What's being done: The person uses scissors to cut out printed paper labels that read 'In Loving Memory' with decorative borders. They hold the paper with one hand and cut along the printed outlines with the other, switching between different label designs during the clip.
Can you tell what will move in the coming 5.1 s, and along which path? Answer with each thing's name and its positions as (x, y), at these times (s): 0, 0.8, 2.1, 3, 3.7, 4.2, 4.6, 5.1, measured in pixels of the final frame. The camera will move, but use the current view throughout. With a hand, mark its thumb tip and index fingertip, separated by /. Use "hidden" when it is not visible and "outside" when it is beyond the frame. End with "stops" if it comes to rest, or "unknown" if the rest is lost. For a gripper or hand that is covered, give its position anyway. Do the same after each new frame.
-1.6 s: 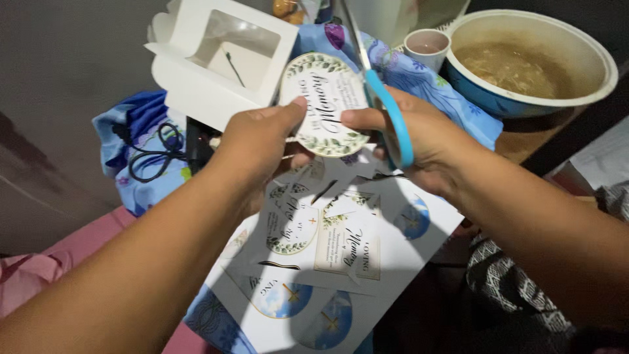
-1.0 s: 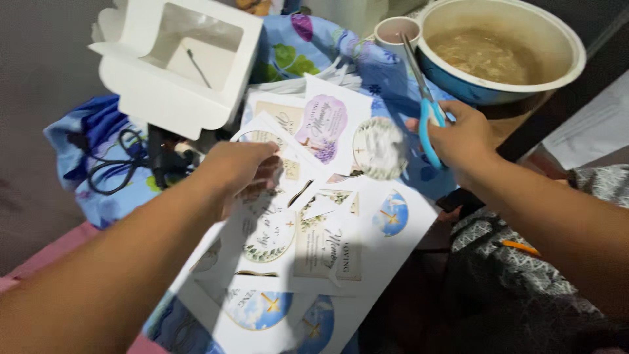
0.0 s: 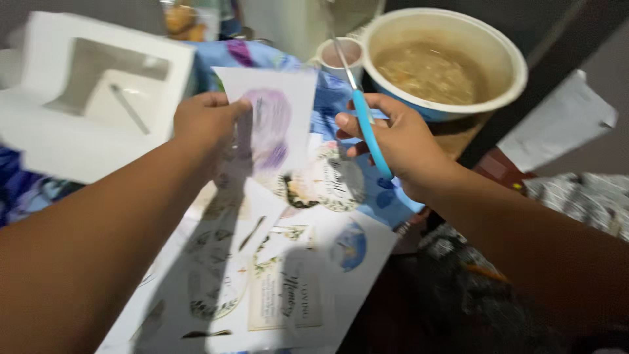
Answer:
blue-handled scissors: (358, 98) (371, 76) (358, 133) (342, 119) (344, 115) (343, 120) (344, 124) (339, 127)
paper with purple lavender label: (265, 126) (295, 68) (263, 51) (251, 70) (252, 61) (248, 54) (244, 51) (236, 44)
left hand: (246, 104)/(241, 113) (259, 95)/(267, 119) (247, 78)/(258, 78) (285, 71)/(297, 77) (286, 65)/(298, 76) (284, 61)/(289, 66) (287, 68)/(291, 73) (284, 70)/(290, 73)
right hand: (339, 118)/(344, 104) (346, 100)/(350, 93) (356, 140)/(335, 162) (336, 119)/(306, 149) (352, 111)/(313, 147) (353, 118)/(317, 148) (354, 120)/(320, 152) (348, 121)/(317, 154)

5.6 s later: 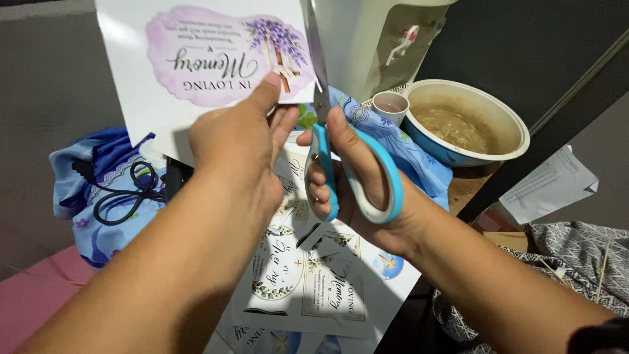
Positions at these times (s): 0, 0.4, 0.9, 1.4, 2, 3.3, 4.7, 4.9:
paper with purple lavender label: (224, 57) (229, 61) (228, 74) (233, 76) (233, 80) (228, 58) (233, 69) (233, 71)
left hand: (270, 78)/(273, 80) (276, 83)/(285, 90) (275, 84)/(289, 100) (285, 85)/(303, 104) (282, 88)/(293, 91) (269, 88)/(269, 99) (279, 94)/(286, 103) (278, 94)/(287, 105)
right hand: (341, 109)/(300, 146) (341, 107)/(302, 146) (342, 97)/(304, 148) (344, 96)/(296, 141) (347, 102)/(311, 149) (345, 115)/(308, 154) stops

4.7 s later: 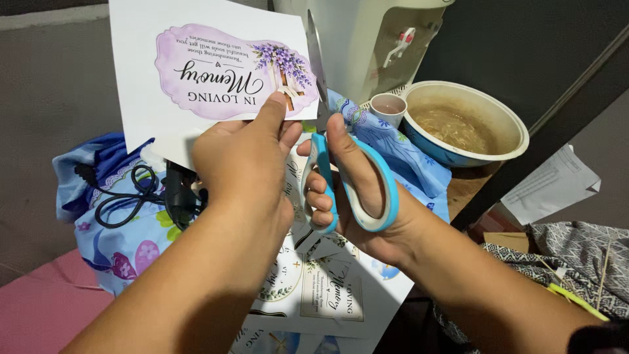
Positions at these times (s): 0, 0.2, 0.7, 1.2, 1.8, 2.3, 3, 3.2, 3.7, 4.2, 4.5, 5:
blue-handled scissors: (324, 128) (324, 129) (316, 135) (310, 143) (313, 143) (316, 148) (326, 134) (328, 140) (314, 127) stops
paper with purple lavender label: (230, 74) (230, 76) (224, 83) (210, 86) (213, 80) (215, 65) (251, 87) (245, 93) (231, 42) (216, 44) (218, 59) (223, 71)
left hand: (276, 98)/(283, 106) (275, 97)/(284, 108) (267, 108)/(268, 118) (240, 119)/(240, 122) (233, 113)/(241, 119) (239, 104)/(248, 113) (269, 128)/(271, 136) (264, 132)/(269, 138) (241, 65)/(250, 75) (252, 74)/(262, 89) (256, 89)/(261, 89) (274, 103)/(276, 108)
right hand: (339, 116)/(301, 155) (340, 118)/(300, 157) (323, 127)/(300, 162) (324, 130)/(293, 173) (312, 146)/(299, 176) (327, 143)/(298, 175) (333, 126)/(312, 163) (327, 137)/(311, 173) (326, 126)/(296, 158) (338, 109)/(296, 150) (336, 116)/(292, 154) (335, 110)/(291, 156)

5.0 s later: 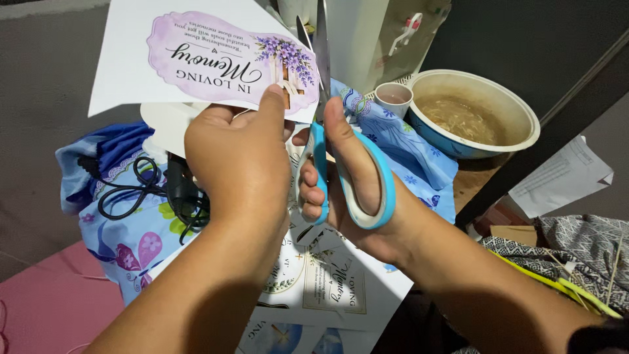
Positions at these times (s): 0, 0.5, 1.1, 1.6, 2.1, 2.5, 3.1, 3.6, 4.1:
blue-handled scissors: (323, 116) (326, 117) (325, 120) (327, 120) (336, 119) (338, 126) (339, 133) (345, 127) (347, 119)
paper with purple lavender label: (226, 59) (228, 55) (227, 62) (229, 49) (235, 31) (242, 35) (259, 40) (270, 42) (266, 46)
left hand: (279, 93)/(281, 98) (280, 89)/(281, 88) (267, 87)/(263, 81) (271, 83)/(260, 76) (272, 79)/(254, 65) (265, 79)/(240, 63) (262, 72)/(220, 38) (277, 77)/(244, 52) (292, 82)/(265, 68)
right hand: (341, 100)/(296, 148) (345, 101)/(304, 148) (343, 109)/(302, 150) (344, 112)/(305, 150) (353, 113)/(314, 151) (356, 121)/(315, 156) (356, 129)/(318, 163) (369, 121)/(320, 154) (376, 108)/(316, 147)

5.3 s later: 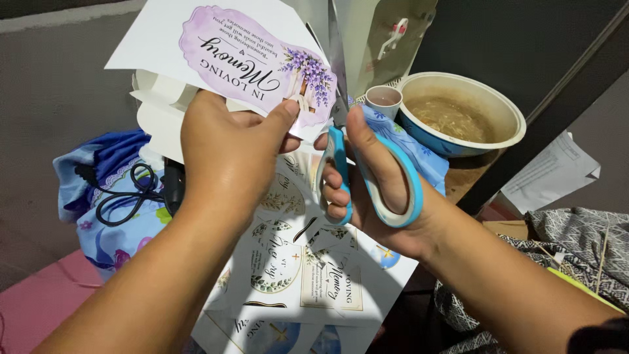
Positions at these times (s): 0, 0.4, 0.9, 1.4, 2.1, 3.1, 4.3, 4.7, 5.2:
blue-handled scissors: (342, 120) (341, 125) (340, 125) (340, 127) (341, 128) (340, 132) (348, 128) (347, 136) (347, 129)
paper with purple lavender label: (254, 61) (250, 59) (252, 53) (251, 50) (260, 43) (266, 42) (265, 52) (272, 46) (271, 42)
left hand: (292, 104)/(267, 94) (276, 97)/(242, 84) (277, 94)/(238, 72) (270, 93)/(231, 75) (260, 80)/(213, 44) (257, 72)/(210, 33) (283, 91)/(245, 71) (261, 81)/(228, 40) (269, 74)/(235, 39)
right hand: (362, 111)/(320, 150) (360, 116)/(318, 156) (360, 114)/(315, 155) (358, 121)/(318, 158) (358, 124)/(319, 161) (360, 126)/(317, 165) (374, 119)/(325, 156) (370, 131)/(326, 166) (370, 122)/(325, 157)

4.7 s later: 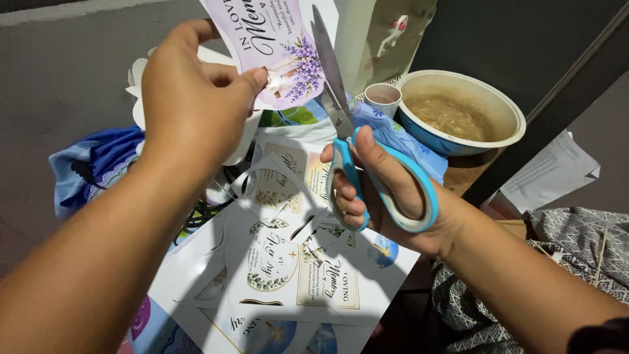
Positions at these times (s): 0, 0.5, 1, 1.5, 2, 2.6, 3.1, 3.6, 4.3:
left hand: (258, 78)/(225, 35) (267, 70)/(232, 35) (286, 87)/(250, 65) (290, 94)/(262, 82) (286, 93)/(255, 65) (275, 83)/(229, 56) (273, 84)/(239, 49) (270, 85)/(229, 50) (258, 76)/(222, 44)
right hand: (369, 128)/(325, 163) (369, 119)/(324, 155) (369, 111)/(322, 152) (363, 112)/(318, 152) (365, 114)/(326, 151) (363, 117)/(326, 152) (366, 116)/(325, 153) (365, 115)/(325, 151) (358, 118)/(321, 155)

